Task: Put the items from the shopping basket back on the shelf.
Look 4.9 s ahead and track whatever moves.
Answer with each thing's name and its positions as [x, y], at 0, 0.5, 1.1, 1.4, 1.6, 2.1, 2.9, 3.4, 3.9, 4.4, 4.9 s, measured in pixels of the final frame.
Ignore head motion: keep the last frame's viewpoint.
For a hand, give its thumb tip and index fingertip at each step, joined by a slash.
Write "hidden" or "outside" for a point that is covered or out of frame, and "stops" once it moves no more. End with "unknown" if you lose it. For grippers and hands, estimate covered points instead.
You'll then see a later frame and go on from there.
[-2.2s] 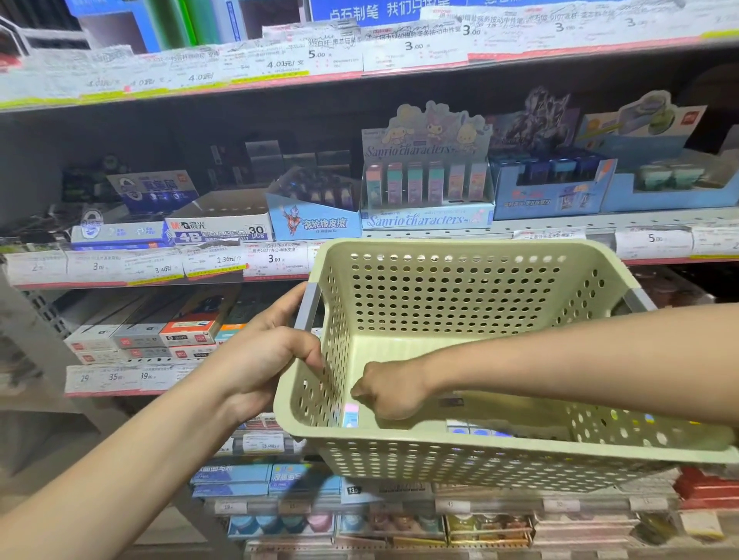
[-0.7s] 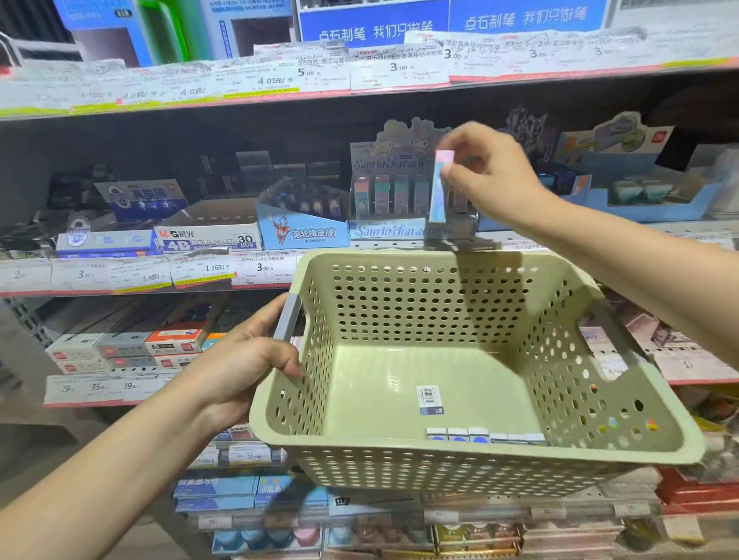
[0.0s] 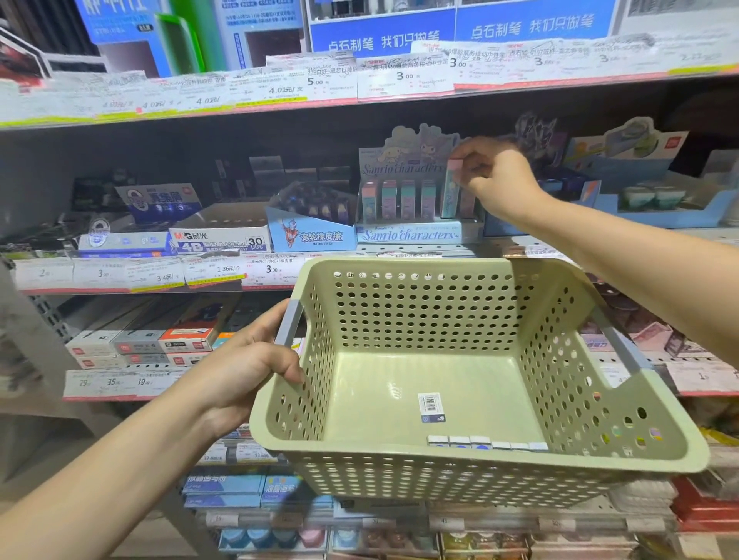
green perforated plastic basket: [456, 379] [455, 377] [452, 374] [436, 376] [422, 380] [406, 387] [392, 385] [299, 384] [152, 407] [129, 390] [128, 380]
pink and blue Sanrio eraser: [451, 189] [448, 190] [449, 198] [448, 200] [448, 200] [447, 205] hidden hidden hidden hidden hidden
pair of blue and white erasers: [448, 442] [448, 442] [448, 442] [448, 442] [448, 442] [448, 442] [448, 442] [448, 442] [448, 442] [448, 442] [281, 441]
left hand: [298, 384]/[337, 309] [292, 385]/[336, 309] [287, 380]/[330, 305] [271, 380]/[317, 305] [255, 381]/[305, 304] [241, 380]/[289, 306] [228, 400]/[277, 312] [124, 407]/[188, 317] outside/[65, 334] outside/[38, 331] outside/[33, 329]
right hand: [458, 176]/[450, 164] [460, 173]/[446, 163] [451, 180]/[445, 175] [452, 180]/[448, 172] [453, 180]/[451, 172] [465, 188]/[451, 184] [429, 208]/[408, 188] [294, 357]/[293, 361] [236, 447]/[239, 452] [202, 448]/[208, 440] [197, 445]/[190, 435]

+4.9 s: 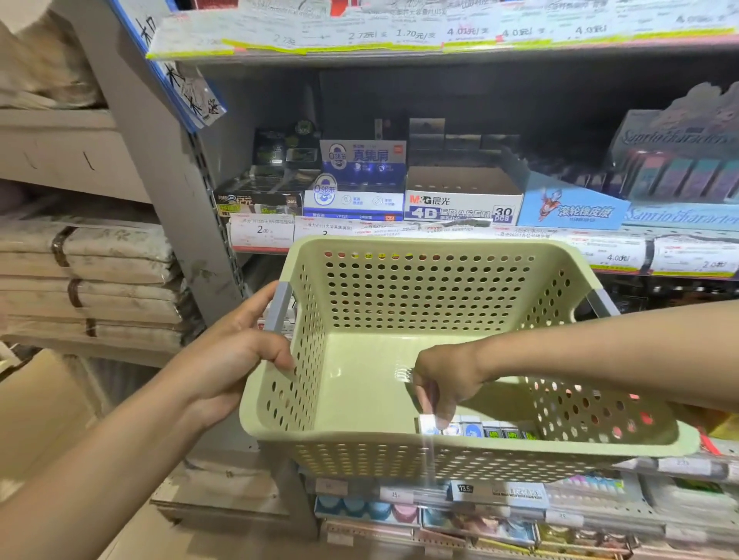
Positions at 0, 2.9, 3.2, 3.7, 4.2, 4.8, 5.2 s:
green perforated plastic basket: [450, 360] [383, 337] stops
blue and white eraser: [472, 428] [472, 428] [472, 428] [472, 428] [449, 421] [427, 416] [375, 282]
left hand: [284, 377]/[323, 293] [227, 338]/[267, 259] [227, 336]/[267, 259] [228, 336]/[267, 258] [227, 336]/[268, 257] [229, 343]/[269, 261] [229, 342]/[270, 262]
right hand: [439, 430]/[430, 418] [351, 190]/[359, 184] [357, 159]/[354, 151] [391, 351]/[393, 352] [415, 412]/[418, 396] [393, 387]/[389, 391] [366, 245]/[351, 251]

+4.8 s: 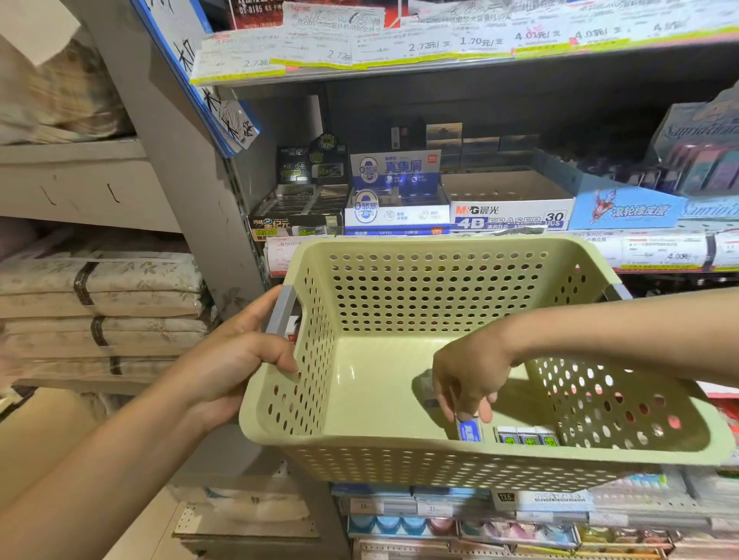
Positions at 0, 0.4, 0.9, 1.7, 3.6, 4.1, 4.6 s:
green perforated plastic basket: [462, 361] [463, 365] [466, 366] [455, 366] [378, 372] [320, 387] [291, 387]
blue and white eraser: [468, 427] [407, 295] [402, 176] hidden hidden hidden hidden
pair of black and green erasers: [518, 436] [518, 436] [518, 436] [518, 436] [518, 436] [429, 457] [368, 472]
left hand: [295, 381]/[325, 288] [293, 379]/[328, 289] [297, 387]/[327, 292] [281, 391]/[314, 294] [198, 401]/[232, 292] [139, 399]/[186, 291] [115, 394]/[168, 294]
right hand: [457, 409]/[450, 412] [423, 263]/[407, 270] [410, 177]/[406, 165] [383, 198]/[384, 191] unknown

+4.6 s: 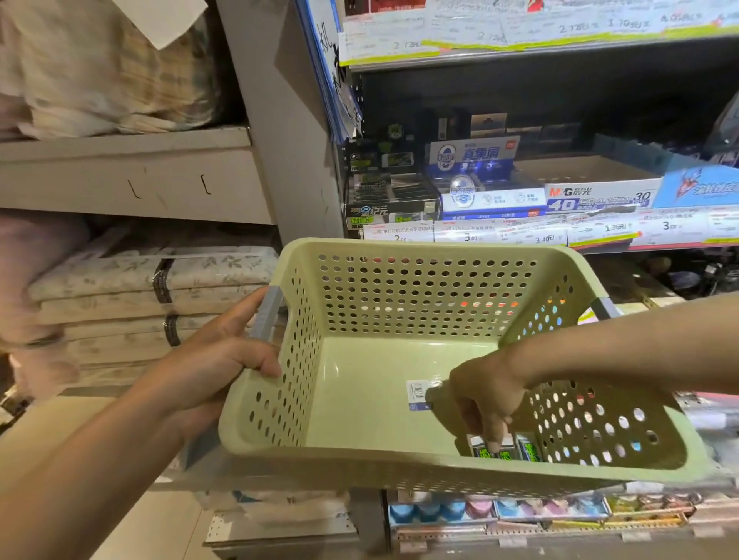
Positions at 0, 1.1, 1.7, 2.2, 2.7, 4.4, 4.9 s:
green perforated plastic basket: [445, 366] [447, 344] [436, 343] [440, 340] [440, 345] [457, 344] [458, 339]
pair of black and green erasers: [493, 448] [395, 155] [389, 177] [374, 189] [366, 197] [379, 192] [379, 192]
black and green eraser: [528, 449] [528, 449] [528, 449] [528, 449] [528, 449] [528, 449] [502, 423]
left hand: [276, 382]/[297, 282] [280, 379]/[291, 278] [274, 380]/[282, 280] [284, 381]/[294, 282] [278, 376]/[292, 278] [296, 369]/[314, 279] [300, 368]/[313, 273]
right hand: [489, 447]/[481, 431] [407, 148]/[399, 145] [384, 163]/[372, 164] [370, 177]/[350, 185] [373, 201]/[382, 192] unknown

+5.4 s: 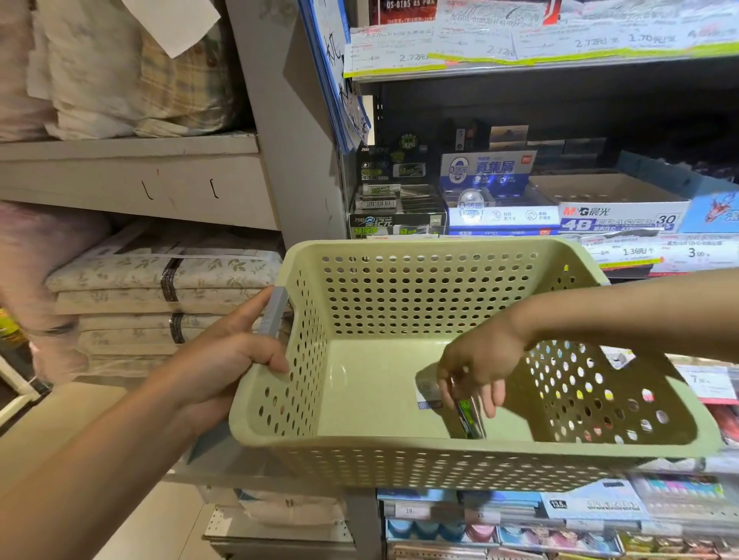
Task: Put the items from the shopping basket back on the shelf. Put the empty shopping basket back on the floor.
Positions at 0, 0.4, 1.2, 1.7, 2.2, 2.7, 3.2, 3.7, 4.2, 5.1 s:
green perforated plastic basket: [450, 365] [445, 365] [441, 364] [438, 364] [433, 362] [413, 374] [422, 399] [553, 473] outside outside
black and green eraser: [469, 417] [410, 300] [376, 202] [371, 205] [373, 201] [369, 201] hidden hidden hidden hidden
left hand: [284, 380]/[302, 282] [281, 379]/[296, 282] [274, 378]/[299, 286] [273, 378]/[289, 281] [266, 376]/[292, 282] [250, 378]/[274, 281] [256, 399]/[283, 303] [351, 502]/[377, 374] outside/[447, 471] outside
right hand: [456, 388]/[454, 402] [420, 275]/[402, 268] [365, 197]/[361, 191] [367, 203]/[360, 202] [378, 206]/[369, 200] [388, 213]/[377, 201] [468, 286]/[452, 263] [733, 385]/[661, 289] outside outside/[694, 549]

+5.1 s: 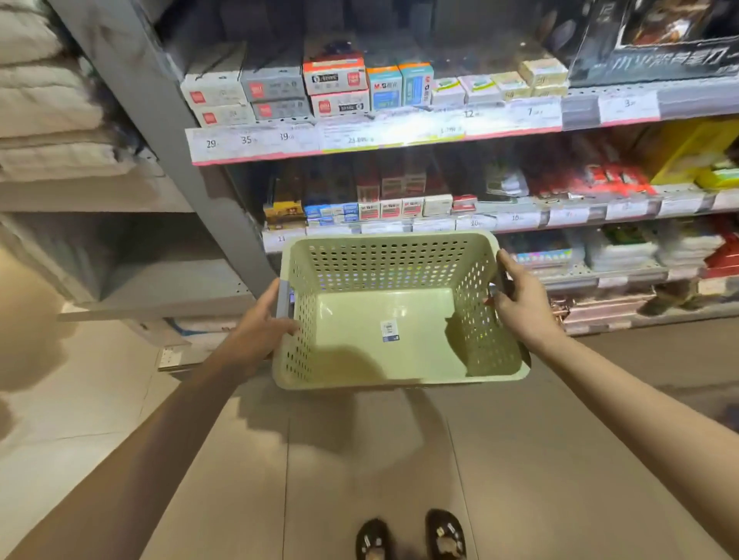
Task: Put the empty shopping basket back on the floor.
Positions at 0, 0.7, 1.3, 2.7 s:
green perforated plastic basket: [396, 312] [394, 371] [390, 390] [387, 391]
left hand: [298, 326]/[306, 282] [328, 385]/[333, 355] [341, 400]/[339, 381] [352, 399]/[347, 384]
right hand: [498, 293]/[501, 252] [454, 359]/[455, 331] [431, 379]/[433, 356] [422, 383]/[425, 365]

